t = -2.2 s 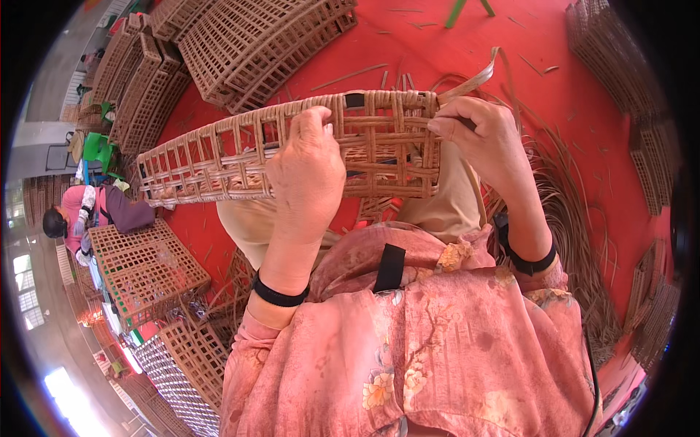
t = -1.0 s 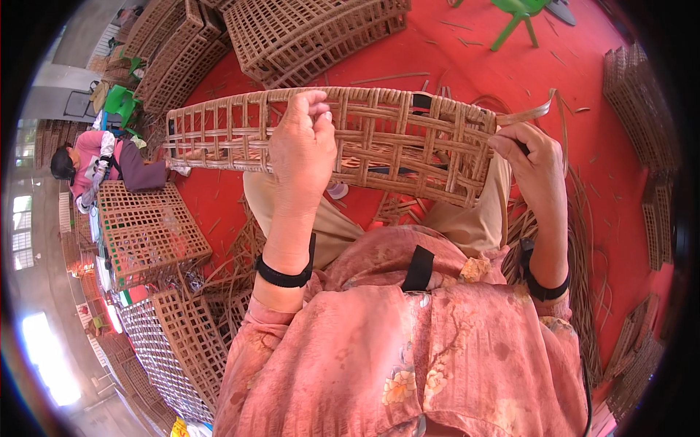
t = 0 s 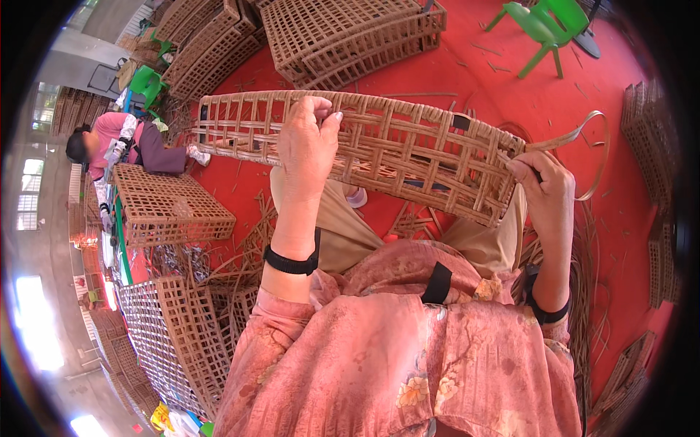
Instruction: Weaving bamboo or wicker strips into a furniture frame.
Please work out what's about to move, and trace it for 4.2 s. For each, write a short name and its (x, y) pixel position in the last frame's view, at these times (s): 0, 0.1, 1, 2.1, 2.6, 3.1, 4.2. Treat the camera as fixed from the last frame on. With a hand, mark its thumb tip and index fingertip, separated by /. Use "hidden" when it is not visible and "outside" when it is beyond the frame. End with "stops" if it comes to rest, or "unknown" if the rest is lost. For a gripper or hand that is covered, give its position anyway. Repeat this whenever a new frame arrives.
long woven wicker frame: (361, 147) (360, 147) (344, 142) (298, 145) (305, 142) (322, 133) (323, 133)
long tan wicker strip: (505, 161) (503, 162) (499, 162) (328, 123) (290, 101) (320, 114) (296, 104)
left hand: (336, 113)/(327, 107) (332, 117)/(324, 109) (297, 109)/(300, 103) (206, 90)/(206, 88) (235, 97)/(234, 91) (263, 107)/(263, 97) (236, 106)/(236, 101)
right hand: (512, 165)/(519, 163) (506, 161)/(513, 162) (506, 156)/(509, 149) (317, 107)/(321, 77) (287, 99)/(297, 108) (312, 112)/(323, 118) (284, 102)/(294, 105)

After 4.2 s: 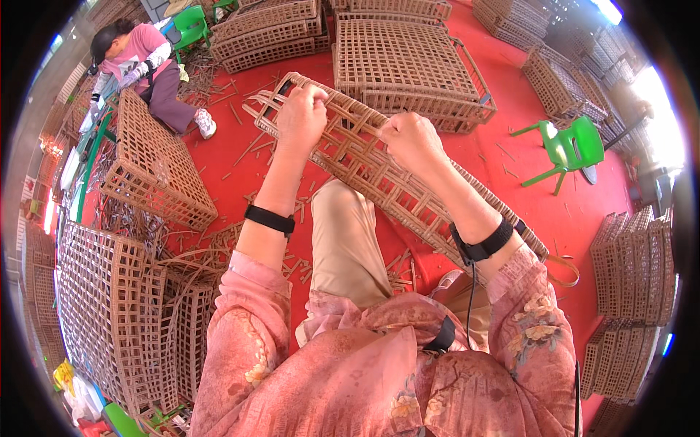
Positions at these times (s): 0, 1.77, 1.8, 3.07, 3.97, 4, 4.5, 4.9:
long woven wicker frame: (396, 177) (397, 174) (396, 174) (419, 193) (493, 210) (493, 213) (486, 212) (477, 209)
long tan wicker strip: (383, 138) (372, 134) (371, 134) (470, 207) (519, 195) (520, 198) (511, 191) (475, 167)
left hand: (319, 102)/(320, 97) (300, 94)/(294, 90) (301, 94)/(295, 90) (283, 79)/(279, 75) (406, 133)/(397, 130) (408, 135)/(399, 131) (403, 130)/(401, 127) (341, 91)/(343, 88)
right hand: (382, 131)/(384, 138) (372, 130)/(375, 120) (370, 131)/(374, 120) (515, 268)/(521, 260) (584, 274)/(582, 263) (585, 277)/(582, 265) (585, 278)/(585, 269) (590, 278)/(592, 271)

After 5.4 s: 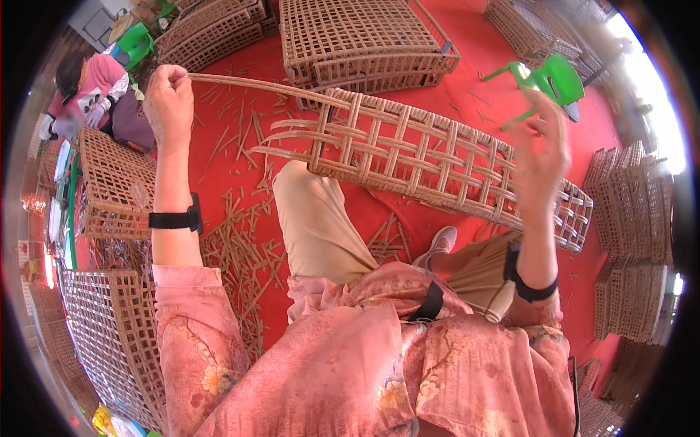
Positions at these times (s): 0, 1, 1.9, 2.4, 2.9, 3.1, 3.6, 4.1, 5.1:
long woven wicker frame: (454, 162) (469, 174) (487, 189) (476, 177) (459, 172) (454, 173) (446, 167) (436, 165) (438, 164)
long tan wicker strip: (345, 103) (393, 122) (437, 146) (444, 142) (426, 130) (421, 129) (410, 117) (389, 107) (378, 106)
left hand: (181, 76)/(180, 74) (322, 73)/(305, 83) (290, 69)/(287, 65) (293, 64)/(291, 61) (283, 61)/(281, 57) (284, 63)/(282, 61) (289, 64)/(287, 62) (292, 66)/(290, 62) (295, 56)/(294, 54)
right hand: (513, 118)/(525, 92) (399, 154)/(414, 123) (491, 164)/(510, 144) (544, 183)/(547, 165) (524, 173)/(519, 147) (471, 146)/(464, 121) (448, 133)/(436, 104) (393, 113)/(391, 91) (370, 105)/(369, 104)

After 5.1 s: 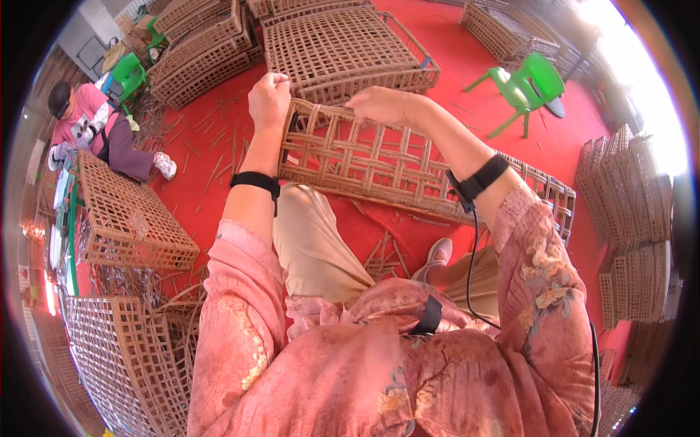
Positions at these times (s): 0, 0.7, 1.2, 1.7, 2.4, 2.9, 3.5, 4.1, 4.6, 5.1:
long woven wicker frame: (427, 172) (408, 178) (406, 189) (412, 194) (424, 197) (433, 194) (442, 197) (440, 196) (447, 207) (436, 204)
left hand: (285, 81)/(284, 79) (271, 78)/(267, 78) (369, 148)/(381, 124) (364, 143)/(374, 132) (411, 155)/(425, 145) (445, 170)/(456, 155) (447, 169)/(456, 160) (491, 190)/(499, 173) (488, 193)/(500, 182) (499, 203)/(506, 186)
right hand: (357, 121)/(357, 122) (331, 113)/(336, 111) (400, 156)/(409, 146) (404, 154)/(405, 144) (447, 169)/(449, 166) (488, 191)/(490, 169) (482, 187)/(481, 174) (513, 196)/(517, 184) (505, 200)/(508, 189) (525, 217)/(527, 201)

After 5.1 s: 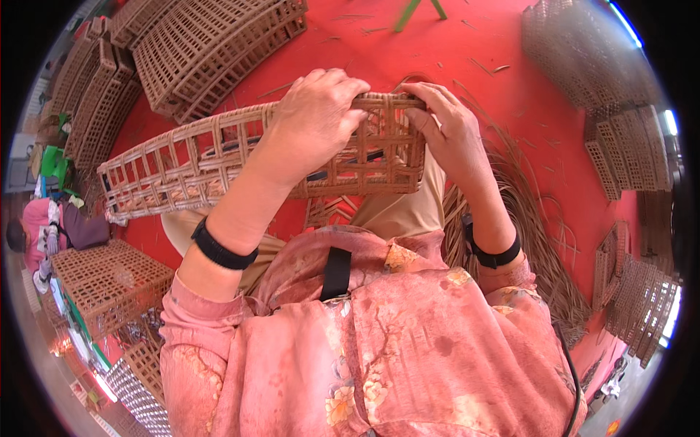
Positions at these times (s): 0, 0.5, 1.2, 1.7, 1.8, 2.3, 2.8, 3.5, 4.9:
long woven wicker frame: (268, 155) (256, 144) (267, 132) (259, 133) (246, 137) (250, 135) (253, 136) (226, 142) (238, 140)
left hand: (359, 110)/(362, 84) (356, 115)/(353, 103) (352, 182)/(359, 162) (362, 186)/(362, 163) (356, 182)/(345, 153) (278, 167)/(252, 137) (173, 171)/(157, 160) (153, 172)/(136, 169) (108, 140)/(100, 144)
right hand: (412, 111)/(409, 88) (416, 93)/(420, 80) (386, 181)/(380, 164) (390, 179)/(384, 166) (379, 182)/(383, 166) (375, 177)/(381, 146) (442, 125)/(445, 104) (429, 119)/(444, 90) (431, 122)/(442, 93)

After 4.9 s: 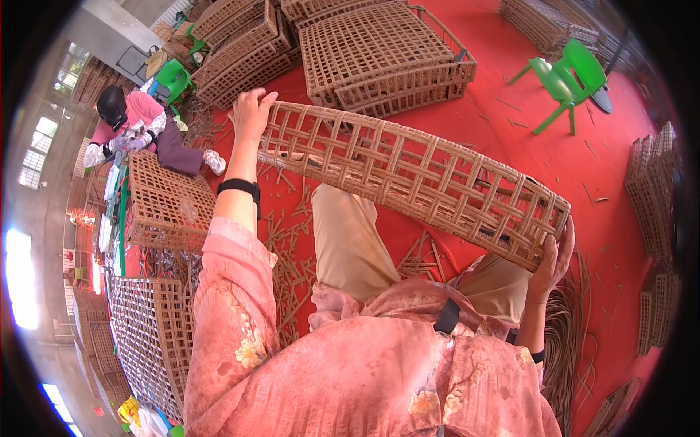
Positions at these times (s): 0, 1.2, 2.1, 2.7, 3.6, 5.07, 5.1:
long woven wicker frame: (416, 177) (423, 180) (457, 188) (448, 182) (428, 181) (360, 179) (362, 177)
left hand: (274, 94)/(260, 92) (349, 122)/(356, 113) (482, 170)/(493, 157) (528, 268)/(543, 261) (533, 203)/(496, 175) (188, 157)/(212, 175) (188, 153)/(214, 170)
right hand: (554, 238)/(568, 217) (551, 239)/(568, 218) (552, 238)/(560, 220) (542, 242)/(530, 229) (538, 245)/(527, 234) (480, 116)/(486, 116) (480, 116)/(487, 116)

